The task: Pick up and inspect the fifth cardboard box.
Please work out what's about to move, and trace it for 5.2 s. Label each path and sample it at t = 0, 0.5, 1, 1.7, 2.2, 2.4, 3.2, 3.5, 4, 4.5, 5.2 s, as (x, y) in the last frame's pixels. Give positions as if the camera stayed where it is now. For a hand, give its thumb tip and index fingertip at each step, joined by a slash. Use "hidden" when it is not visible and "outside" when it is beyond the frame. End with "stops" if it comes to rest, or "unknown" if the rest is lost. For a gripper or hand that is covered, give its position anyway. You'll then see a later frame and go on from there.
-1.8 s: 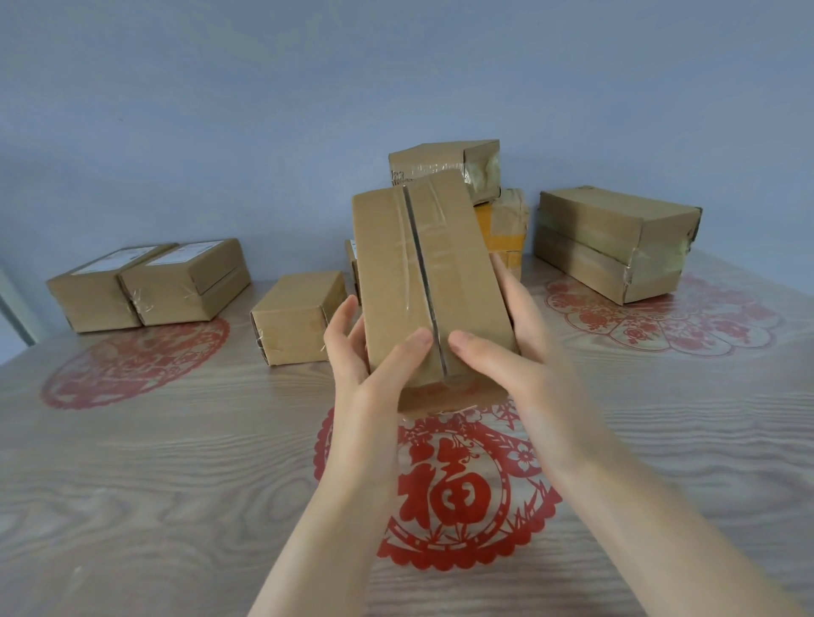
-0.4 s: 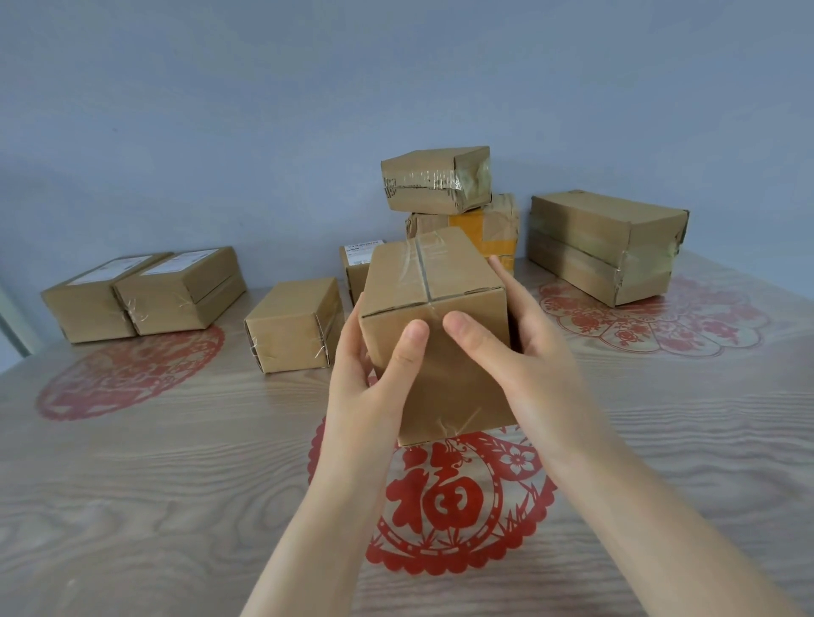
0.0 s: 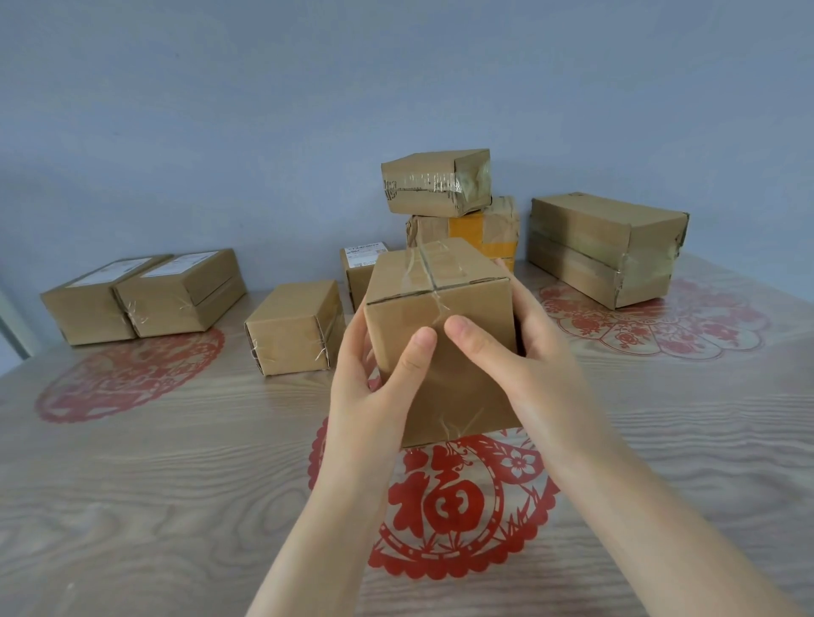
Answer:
medium cardboard box with white shipping label: (443, 341) (428, 343) (442, 313) (439, 290) (432, 304) (440, 310) (431, 348) (432, 355) (441, 336) (445, 331) (435, 300)
left hand: (445, 325)/(398, 297) (429, 323)/(377, 294) (434, 345)/(376, 283) (447, 356)/(401, 279) (439, 338)/(402, 289) (452, 339)/(395, 289) (425, 333)/(372, 286) (433, 325)/(371, 287) (440, 351)/(391, 279) (441, 361)/(385, 280) (438, 353)/(381, 304)
right hand: (453, 325)/(475, 256) (452, 334)/(470, 250) (453, 339)/(482, 255) (460, 333)/(488, 239) (446, 328)/(475, 242) (457, 316)/(489, 232) (449, 343)/(465, 252) (444, 345)/(467, 257) (456, 323)/(490, 245) (459, 325)/(477, 257) (452, 324)/(482, 266)

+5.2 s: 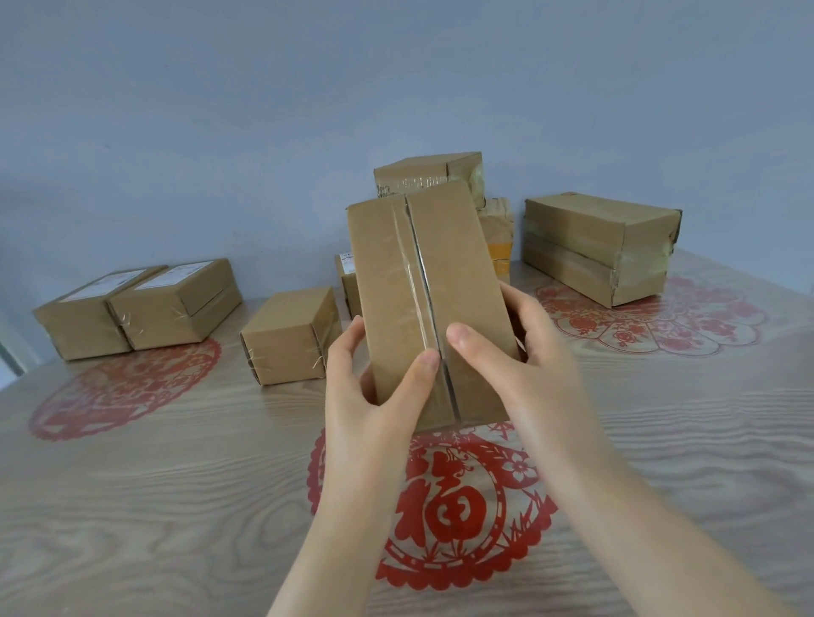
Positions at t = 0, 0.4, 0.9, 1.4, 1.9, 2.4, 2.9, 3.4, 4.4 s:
medium cardboard box with white shipping label: (430, 305) (434, 306) (435, 302) (430, 316) (430, 344) (433, 347) (437, 335) (428, 335) (418, 299)
left hand: (435, 358)/(376, 310) (436, 360)/(382, 303) (443, 353)/(359, 287) (444, 357)/(364, 284) (421, 347)/(400, 304) (435, 353)/(394, 298) (425, 355)/(391, 308) (416, 347)/(392, 304) (430, 335)/(372, 291)
right hand: (447, 329)/(477, 269) (447, 336)/(465, 276) (450, 333)/(449, 303) (445, 331)/(454, 281) (440, 338)/(460, 269) (442, 343)/(464, 268) (445, 335)/(481, 249) (416, 348)/(479, 266) (426, 357)/(469, 250)

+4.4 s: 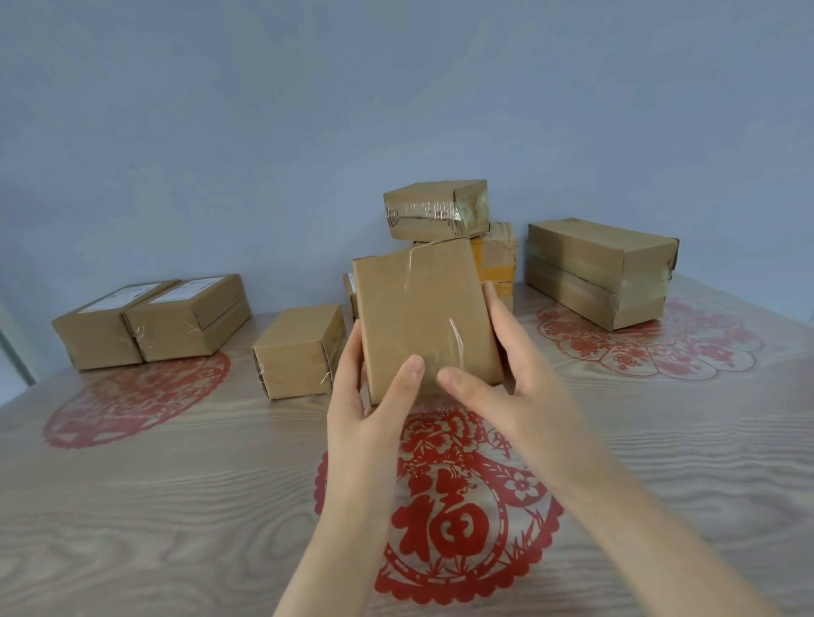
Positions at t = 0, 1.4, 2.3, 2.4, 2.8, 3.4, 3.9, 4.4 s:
medium cardboard box with white shipping label: (427, 321) (457, 342) (436, 315) (428, 318) (427, 338) (423, 360) (421, 345) (406, 352)
left hand: (438, 355)/(383, 311) (430, 369)/(406, 343) (438, 376)/(394, 326) (432, 373)/(392, 325) (422, 368)/(396, 324) (411, 355)/(397, 323) (408, 356)/(330, 293) (406, 352)/(339, 308)
right hand: (434, 375)/(475, 276) (479, 333)/(496, 283) (437, 373)/(493, 274) (430, 385)/(484, 275) (423, 379)/(475, 277) (432, 378)/(473, 285) (441, 370)/(483, 305) (413, 399)/(456, 322)

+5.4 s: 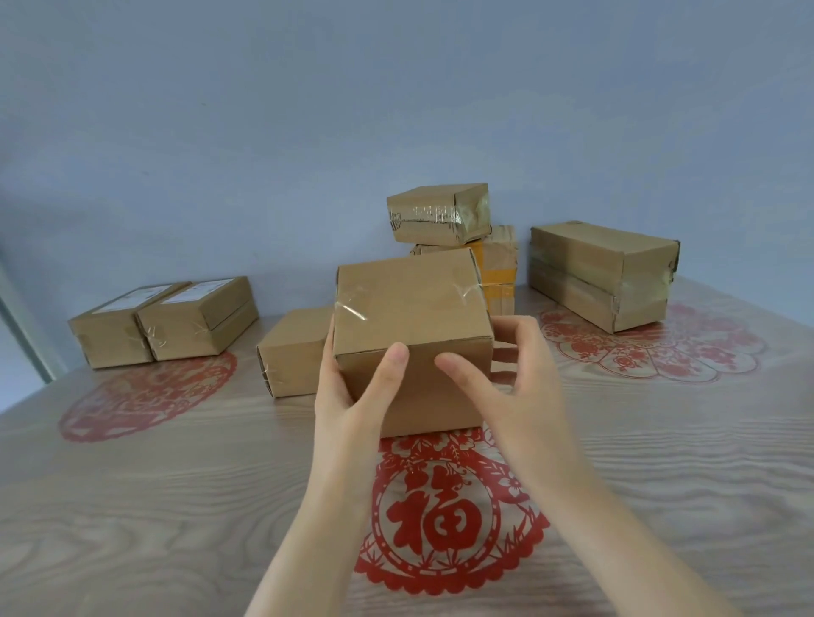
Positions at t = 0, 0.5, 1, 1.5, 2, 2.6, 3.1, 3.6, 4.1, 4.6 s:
medium cardboard box with white shipping label: (413, 341) (415, 366) (415, 352) (416, 327) (405, 317) (409, 349) (418, 329) (414, 349) (423, 373) (443, 355)
left hand: (403, 354)/(370, 309) (389, 346)/(369, 334) (399, 355)/(372, 342) (405, 357)/(374, 336) (383, 349)/(359, 344) (386, 346)/(372, 342) (405, 357)/(361, 322) (394, 342)/(378, 327) (404, 336)/(361, 324) (410, 363)/(382, 337)
right hand: (440, 359)/(469, 315) (434, 361)/(462, 292) (442, 359)/(476, 307) (434, 363)/(477, 305) (415, 380)/(456, 309) (450, 361)/(463, 312) (446, 349)/(452, 321) (452, 337)/(474, 299) (445, 347)/(467, 312) (464, 339)/(481, 289)

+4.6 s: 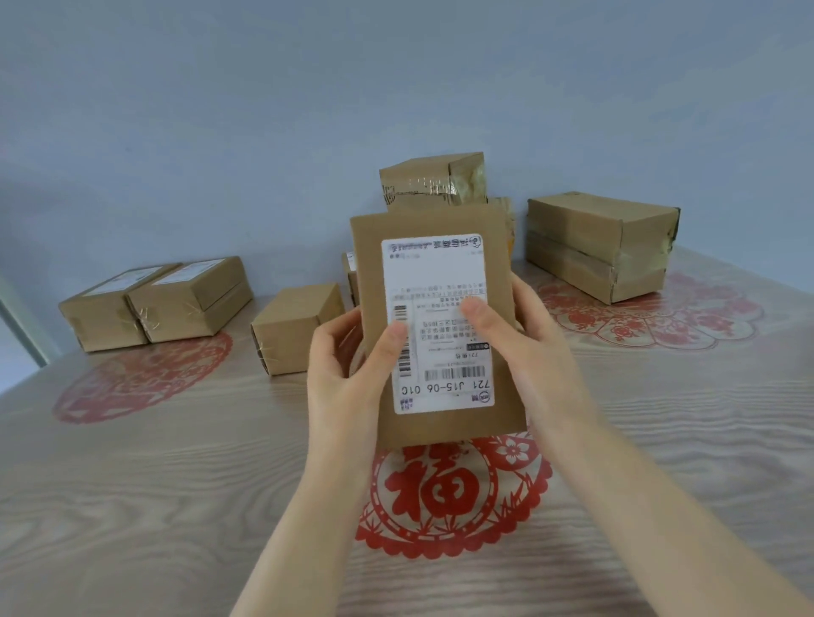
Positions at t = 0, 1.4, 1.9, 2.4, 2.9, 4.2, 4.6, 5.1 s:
medium cardboard box with white shipping label: (439, 324) (469, 278) (453, 282) (438, 284) (404, 286) (414, 277) (436, 251) (427, 77)
left hand: (404, 332)/(375, 309) (443, 338)/(347, 301) (410, 322)/(363, 285) (420, 336)/(348, 298) (366, 300)/(304, 293) (443, 353)/(369, 300) (433, 307)/(378, 285) (384, 49)/(362, 149)
right hand: (460, 308)/(477, 257) (468, 308)/(462, 304) (509, 286)/(484, 286) (490, 304)/(475, 306) (461, 317)/(455, 324) (450, 320)/(470, 307) (469, 289)/(474, 299) (428, 34)/(501, 166)

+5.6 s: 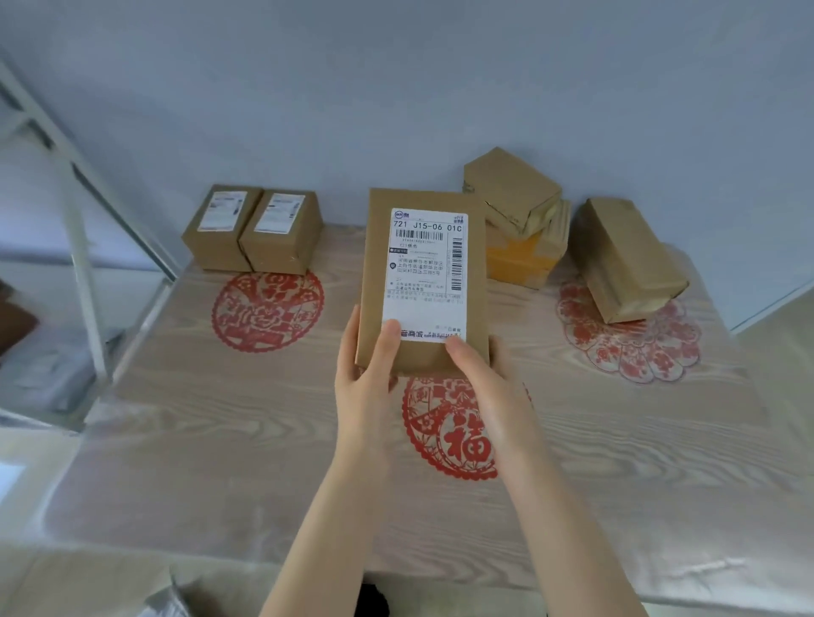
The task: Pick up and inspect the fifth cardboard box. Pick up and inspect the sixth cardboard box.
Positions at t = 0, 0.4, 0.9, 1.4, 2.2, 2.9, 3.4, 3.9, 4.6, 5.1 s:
medium cardboard box with white shipping label: (424, 280) (373, 241) (346, 188) (329, 221) (334, 231) stops
small plain cardboard box: (383, 301) (383, 301) (383, 301) (383, 301) (383, 301) (383, 301) (383, 301) (388, 297) (368, 259) (368, 318)
left hand: (401, 326)/(375, 301) (330, 259)/(322, 243) (304, 186)/(306, 196) (290, 215)/(294, 223) (297, 217)/(303, 230) (312, 203)/(327, 218) (346, 276)/(353, 297) (362, 293)/(367, 312) (339, 260)/(338, 260) (356, 311)/(345, 288)
right hand: (445, 335)/(458, 318) (381, 270)/(383, 266) (365, 198)/(365, 202) (346, 218)/(346, 228) (351, 236)/(348, 239) (392, 215)/(396, 226) (425, 274)/(429, 286) (412, 290)/(409, 302) (393, 270)/(399, 270) (358, 342)/(414, 300)

